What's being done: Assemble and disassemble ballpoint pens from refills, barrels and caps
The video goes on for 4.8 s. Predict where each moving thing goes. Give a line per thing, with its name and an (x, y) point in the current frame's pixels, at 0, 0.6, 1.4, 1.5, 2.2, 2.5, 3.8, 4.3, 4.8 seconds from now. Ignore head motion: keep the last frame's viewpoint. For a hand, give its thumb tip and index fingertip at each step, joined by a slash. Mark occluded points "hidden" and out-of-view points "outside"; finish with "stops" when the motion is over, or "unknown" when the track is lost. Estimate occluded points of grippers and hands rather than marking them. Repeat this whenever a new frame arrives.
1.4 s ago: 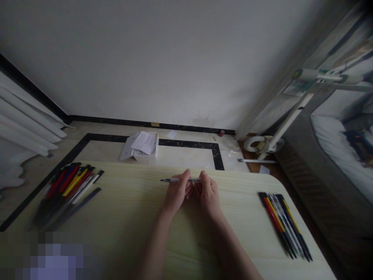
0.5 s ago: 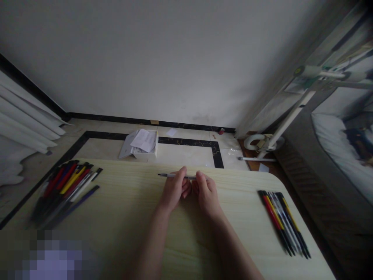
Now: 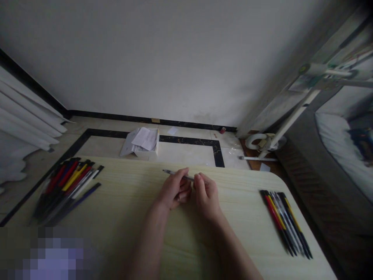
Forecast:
clear pen rear barrel: (193, 180) (200, 175) (194, 180) (195, 177) (197, 174) (196, 173) stops
left hand: (189, 169)/(179, 186) (193, 170)/(190, 187) (189, 168)/(179, 187) (188, 167)/(181, 185) (188, 167)/(184, 186) (186, 166)/(184, 185) stops
right hand: (196, 177)/(198, 191) (210, 168)/(206, 188) (200, 177)/(199, 192) (203, 173)/(200, 189) (205, 167)/(203, 185) (204, 168)/(201, 184) (204, 169)/(201, 178) (204, 170)/(201, 176) (206, 168)/(202, 172)

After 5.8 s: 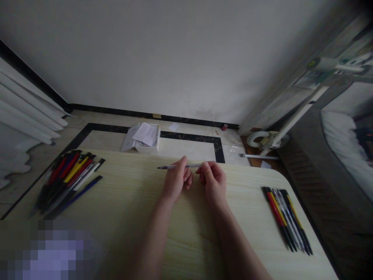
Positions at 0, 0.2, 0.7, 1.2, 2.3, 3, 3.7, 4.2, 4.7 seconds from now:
clear pen front section with black refill: (175, 167) (175, 167) (176, 167) (180, 160) (180, 159) (179, 159) (175, 157) stops
left hand: (187, 159)/(183, 177) (186, 158)/(183, 177) (187, 159)/(185, 177) (189, 159)/(191, 173) (187, 158)/(192, 161) (185, 158)/(190, 160) (179, 155)/(183, 159) stops

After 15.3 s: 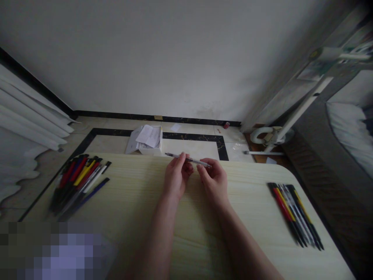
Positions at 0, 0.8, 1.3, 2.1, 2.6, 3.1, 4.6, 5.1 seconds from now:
clear pen rear barrel: (202, 163) (200, 161) (196, 153) (206, 163) (208, 162) (210, 162) (213, 162) (214, 162)
left hand: (185, 155)/(188, 156) (183, 155)/(186, 155) (177, 154)/(181, 153) (190, 159)/(192, 157) (189, 158)/(191, 156) (187, 157)/(189, 156) stops
right hand: (200, 167)/(201, 162) (200, 167)/(203, 163) (200, 167)/(201, 164) (204, 164)/(203, 161) (205, 164)/(203, 161) (207, 163)/(205, 161) (209, 162)/(206, 162) (210, 162)/(207, 163)

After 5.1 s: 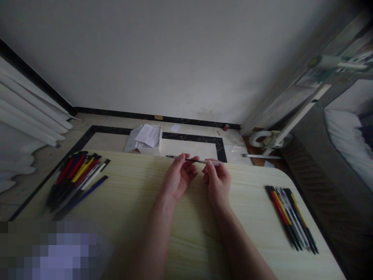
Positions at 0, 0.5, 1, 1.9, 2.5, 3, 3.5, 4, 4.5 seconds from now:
clear pen front section with black refill: (186, 159) (185, 159) (183, 158) (181, 159) (179, 159) (175, 158) (181, 157) stops
clear pen rear barrel: (213, 163) (214, 163) (214, 163) (216, 163) (217, 164) (231, 214) hidden hidden hidden
left hand: (185, 157)/(188, 157) (183, 156)/(186, 156) (181, 155)/(184, 155) (179, 155)/(182, 155) (175, 155)/(180, 155) (170, 153)/(177, 155) (176, 153)/(182, 155) (181, 155)/(185, 156) (180, 157)/(184, 157)
right hand: (210, 163)/(207, 164) (210, 163)/(207, 164) (210, 163)/(207, 164) (215, 163)/(211, 165) (213, 164)/(214, 163) (220, 209)/(220, 205) (217, 211)/(218, 209) (215, 211)/(218, 206) (218, 212)/(218, 204)

